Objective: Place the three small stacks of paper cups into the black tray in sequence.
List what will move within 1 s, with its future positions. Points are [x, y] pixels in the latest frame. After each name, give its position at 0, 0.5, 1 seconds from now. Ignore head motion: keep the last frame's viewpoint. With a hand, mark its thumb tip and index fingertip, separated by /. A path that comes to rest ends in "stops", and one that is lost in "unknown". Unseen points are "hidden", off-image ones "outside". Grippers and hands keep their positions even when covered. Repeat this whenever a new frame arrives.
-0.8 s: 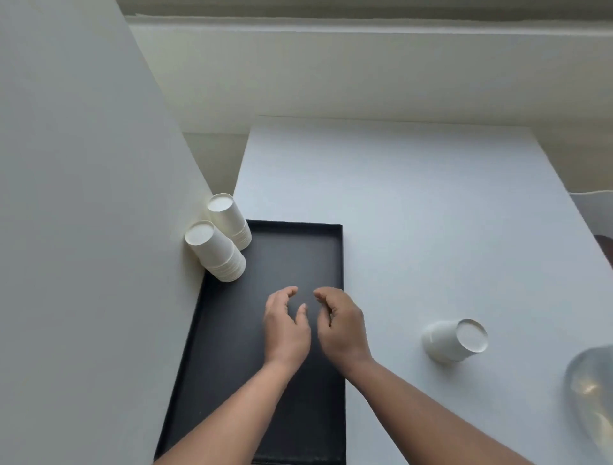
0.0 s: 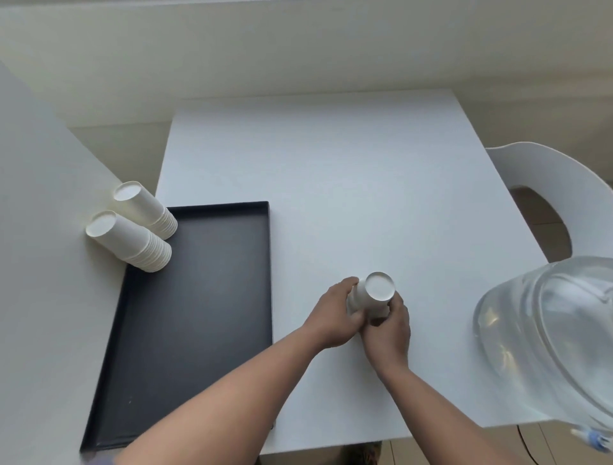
stack of white paper cups: [374, 294] [288, 242] [189, 219]
left hand: [363, 310]/[361, 292] [289, 262]/[281, 242] [203, 255]/[198, 227]
right hand: [359, 314]/[374, 292] [282, 267]/[297, 241] [195, 244]/[206, 233]

